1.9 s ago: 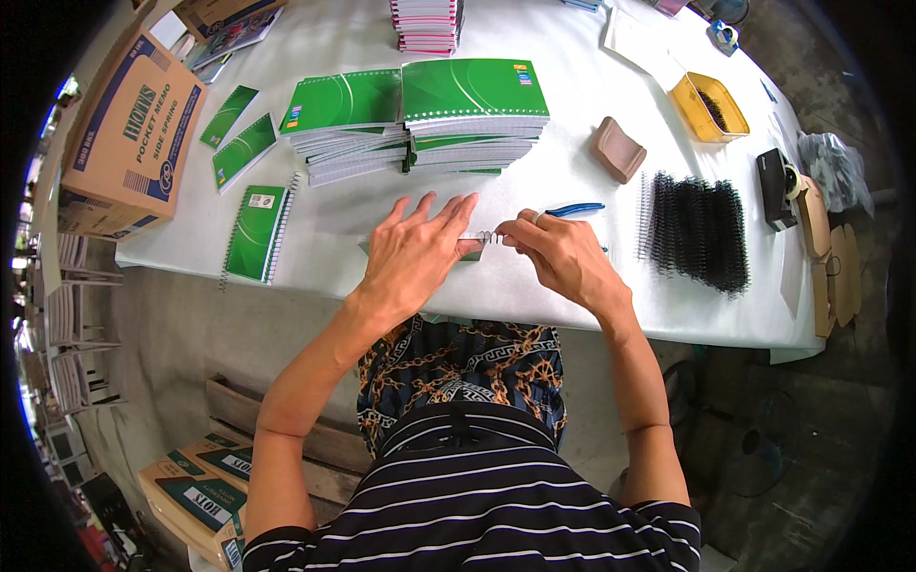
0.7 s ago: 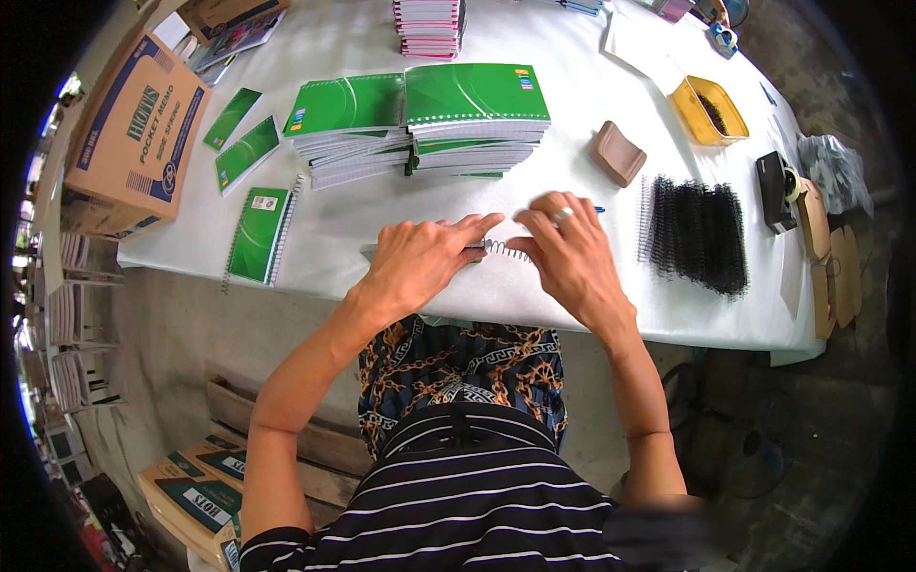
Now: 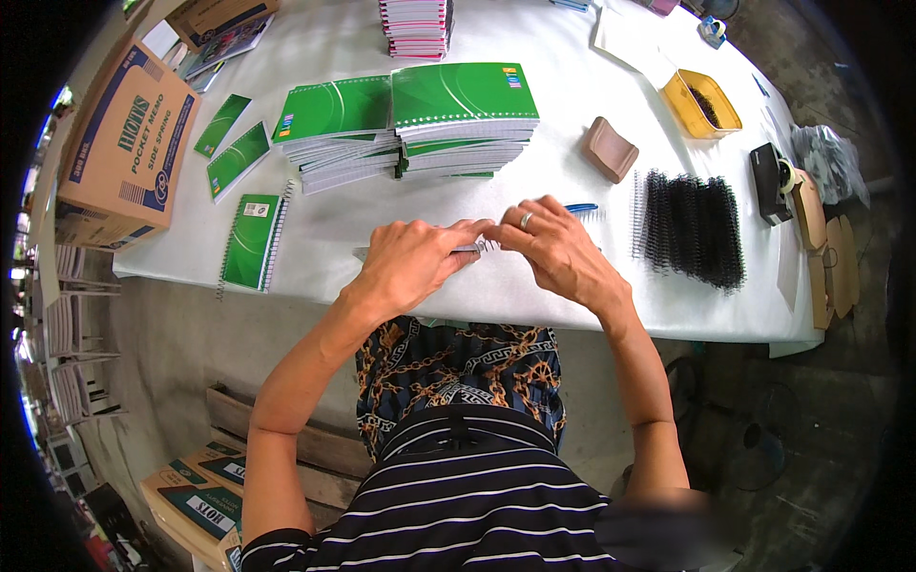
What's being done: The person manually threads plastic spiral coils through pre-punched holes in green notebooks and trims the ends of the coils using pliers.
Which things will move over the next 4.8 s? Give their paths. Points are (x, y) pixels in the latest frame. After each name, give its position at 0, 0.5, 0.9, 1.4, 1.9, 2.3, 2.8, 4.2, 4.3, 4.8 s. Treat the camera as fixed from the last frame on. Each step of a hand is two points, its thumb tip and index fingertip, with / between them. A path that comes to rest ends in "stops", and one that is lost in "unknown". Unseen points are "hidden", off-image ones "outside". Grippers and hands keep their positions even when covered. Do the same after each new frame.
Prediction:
blue-handled pliers: (577, 212) (551, 223) (596, 229) (505, 263) (500, 264) (574, 185) (559, 190) stops
curved brown pad: (608, 149) (608, 149) (608, 149) (608, 149) (608, 149) (608, 149) (613, 145) (469, 228) (492, 223) (462, 236)
green notebook: (419, 253) (419, 252) (418, 253) (423, 254) (418, 255) (422, 258) (426, 277) (452, 255) (463, 248) (463, 259)
black spiral coil: (532, 233) (516, 254) (526, 247) (520, 228) (514, 225) (516, 253) (497, 298) (507, 255) (517, 242) (495, 257)
left hand: (467, 262)/(485, 222) (481, 257)/(492, 217) (477, 255)/(483, 211) (474, 249)/(487, 213) (471, 246)/(488, 207) (483, 261)/(494, 222) (469, 288)/(505, 232) (454, 251)/(433, 154) (462, 256)/(429, 156) (465, 258)/(416, 171)
right hand: (525, 248)/(492, 233) (567, 240)/(560, 205) (595, 234)/(617, 212) (498, 282)/(521, 253) (494, 274)/(517, 259) (559, 195)/(580, 195) (593, 162)/(597, 137) (513, 223)/(474, 214) (525, 222)/(480, 213) (499, 238)/(465, 217)

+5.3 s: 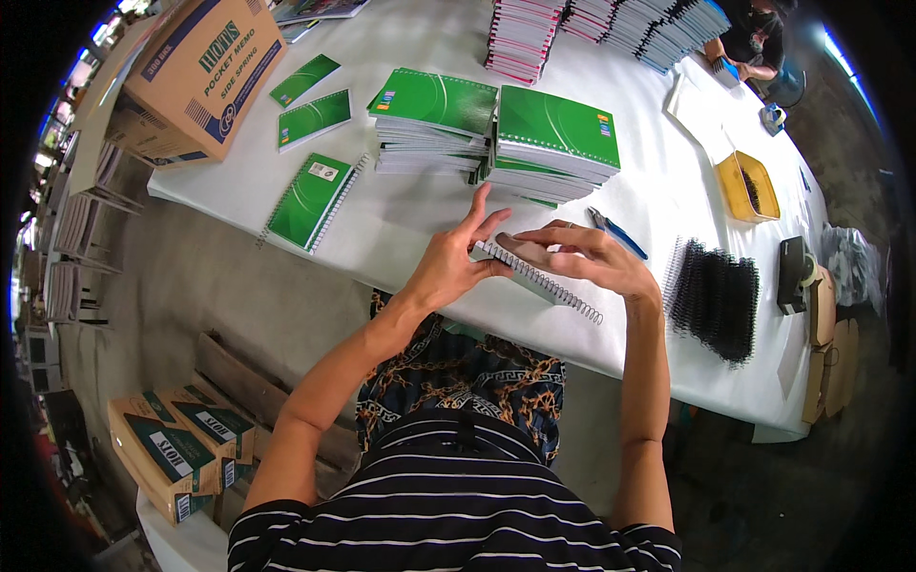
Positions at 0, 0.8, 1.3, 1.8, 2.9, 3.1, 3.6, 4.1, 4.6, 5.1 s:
blue-handled pliers: (615, 233) (615, 233) (613, 232) (516, 313) (588, 260) stops
curved brown pad: (530, 253) (660, 222) stops
green notebook: (522, 275) (508, 267) (491, 245) (493, 241) (310, 200) stops
black spiral coil: (544, 282) (528, 265) (508, 258) (509, 246) hidden hidden (340, 202) stops
green notebook: (434, 100) (434, 100) (434, 100) (434, 100) (434, 100) (435, 105) (482, 231) (514, 264) (488, 259) (490, 259)
left hand: (510, 274)/(486, 181) (493, 284)/(519, 238) (488, 293)/(498, 237) (484, 282)/(493, 229) (443, 161)/(445, 83) (432, 137)/(461, 99) (451, 283)/(473, 208) (524, 279)/(521, 197) (523, 275)/(542, 227) (527, 272)/(542, 224)
right hand: (555, 261)/(528, 240) (517, 274)/(518, 256) (606, 253)/(617, 225) (511, 331)/(509, 298) (530, 248)/(531, 220) (539, 263)/(539, 246) (523, 239)/(515, 237) (518, 281)/(523, 256) (675, 252)/(679, 253) (690, 252)/(695, 246)

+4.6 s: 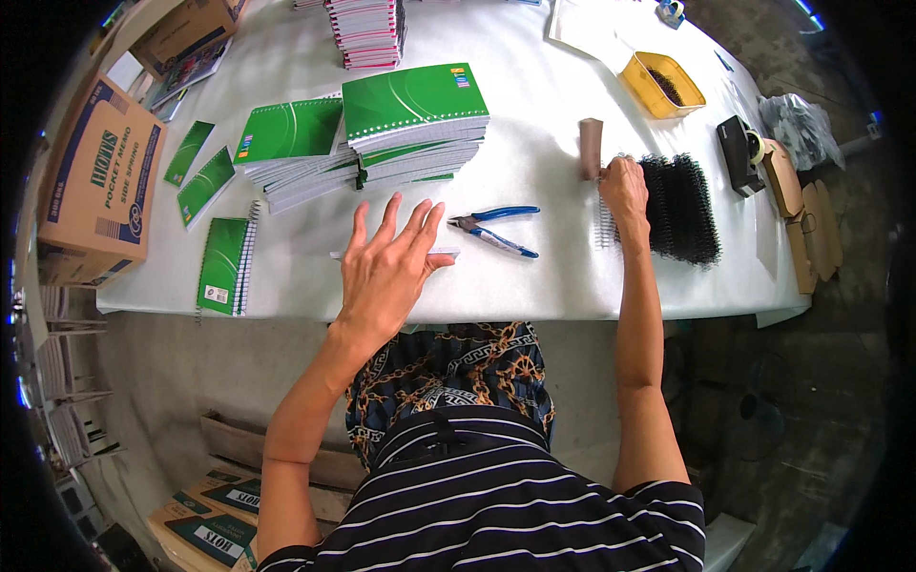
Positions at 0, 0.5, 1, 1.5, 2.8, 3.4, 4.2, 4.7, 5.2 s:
curved brown pad: (590, 147) (590, 147) (590, 147) (590, 147) (488, 260) (457, 248) (425, 237) (414, 233) (549, 176)
green notebook: (395, 257) (398, 256) (396, 253) (395, 250) (403, 275) (402, 268) (414, 264) (417, 260) (417, 248)
black spiral coil: (604, 207) (612, 202) (508, 236) (514, 240) (510, 290) (487, 278) (460, 263) (443, 258) (422, 234)
left hand: (441, 257)/(440, 204) (444, 252)/(440, 201) (442, 253)/(447, 200) (440, 250)/(446, 196) (438, 286)/(446, 201) (427, 279)/(428, 190) (413, 266)/(358, 178) (407, 263)/(349, 179) (387, 256)/(391, 218)
right hand: (605, 173)/(609, 173) (619, 168)/(622, 161) (478, 246)/(465, 229) (479, 246)/(480, 230) (513, 272)/(474, 252) (517, 254)/(459, 241) (453, 234)/(435, 230) (438, 235)/(418, 227) (555, 190)/(556, 168)

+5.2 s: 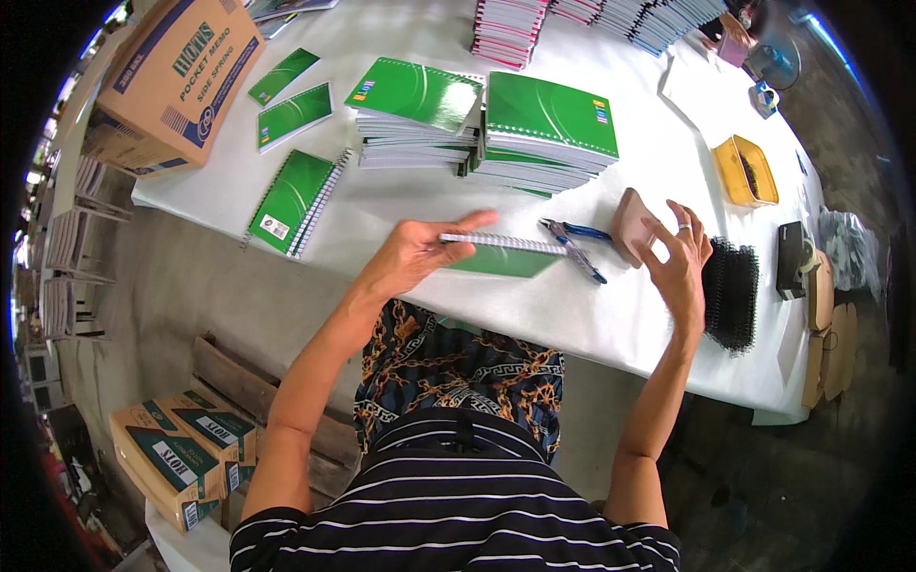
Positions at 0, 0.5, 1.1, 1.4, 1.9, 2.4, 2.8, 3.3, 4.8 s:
blue-handled pliers: (575, 243) (526, 295) (510, 300) (544, 251) (568, 261) stops
green notebook: (502, 255) (480, 235) (471, 238) (286, 201) (287, 186) (287, 200) stops
black spiral coil: (508, 242) (496, 242) (481, 245) (287, 200) (302, 201) (313, 202) stops
green notebook: (415, 94) (415, 94) (415, 94) (415, 94) (415, 94) (415, 94) (403, 111) (461, 242) (482, 255)
left hand: (472, 252)/(482, 216) (474, 276)/(478, 223) (442, 271)/(452, 218) (279, 238)/(265, 187) (253, 171)/(268, 144) (418, 145)/(432, 77) (400, 175)/(432, 128) (439, 266)/(395, 175) (518, 264)/(543, 221)
right hand: (633, 242)/(640, 222) (527, 306)/(529, 269) (520, 297)/(505, 281) (528, 256)/(536, 219) (298, 228)/(272, 201) (511, 255)/(508, 235) (484, 215)/(464, 214) (496, 255)/(493, 237) (616, 239)/(613, 228)

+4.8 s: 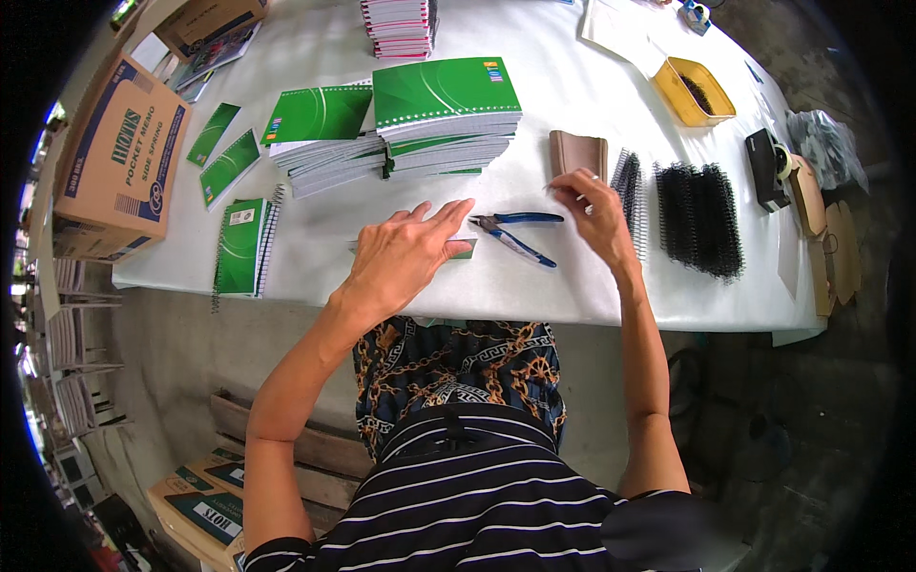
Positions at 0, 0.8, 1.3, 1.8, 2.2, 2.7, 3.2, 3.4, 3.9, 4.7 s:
curved brown pad: (578, 157) (578, 157) (578, 157) (578, 157) (572, 176) (487, 263) (454, 265) (458, 267) (419, 248) (417, 243)
green notebook: (415, 249) (414, 243) (411, 243) (411, 247) (407, 300) (390, 278) (385, 282) (378, 283) (384, 276) (404, 267)
black spiral coil: (584, 193) (527, 237) (521, 236) (530, 242) (519, 305) (504, 277) (498, 287) (475, 282) (451, 284) (423, 263)
left hand: (462, 247)/(474, 198) (460, 251)/(474, 198) (457, 248)/(473, 196) (472, 253)/(486, 201) (465, 311)/(487, 268) (430, 291)/(442, 206) (429, 293)/(431, 204) (426, 289)/(426, 200) (401, 284)/(397, 198) (400, 269)/(344, 187)
right hand: (564, 195)/(557, 184) (489, 241)/(481, 224) (492, 237)/(478, 225) (484, 239)/(485, 225) (608, 199)/(573, 160) (528, 272)/(486, 252) (502, 279)/(474, 255) (500, 280)/(470, 257) (458, 258)/(441, 244) (445, 243)/(427, 235)

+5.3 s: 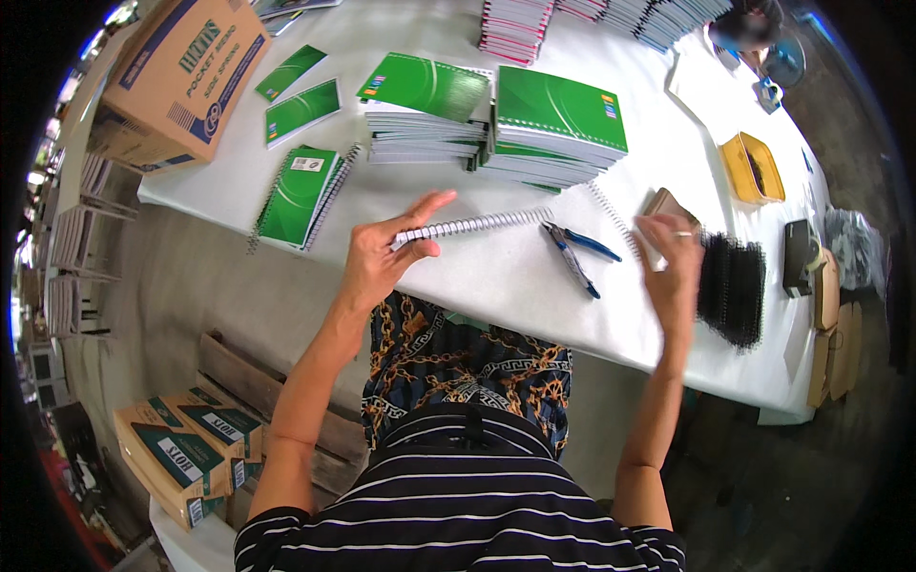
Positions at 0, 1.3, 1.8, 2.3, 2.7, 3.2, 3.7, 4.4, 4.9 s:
blue-handled pliers: (577, 250) (561, 239) (578, 240) stops
green notebook: (469, 229) (324, 193) (292, 189) stops
black spiral coil: (475, 225) (335, 194) (327, 193) stops
green notebook: (425, 86) (425, 86) (425, 86) (429, 183) (498, 254) (507, 250) stops
black spiral coil: (613, 216) (613, 216) (613, 216) (613, 216) (613, 216) (613, 216) (643, 224) (622, 266) (620, 262)
left hand: (449, 259)/(449, 203) (339, 238)/(325, 183) (446, 132)/(454, 58) (425, 221)/(465, 175) (485, 275)/(432, 174) (538, 266)/(557, 212) stops
right hand: (629, 242)/(640, 220) (563, 252)/(563, 230) (531, 232)/(529, 201) (506, 210)/(489, 205) (508, 270)/(513, 250) (549, 278)/(533, 247) (612, 222)/(610, 202) (565, 272)/(570, 251) (572, 272)/(572, 255)

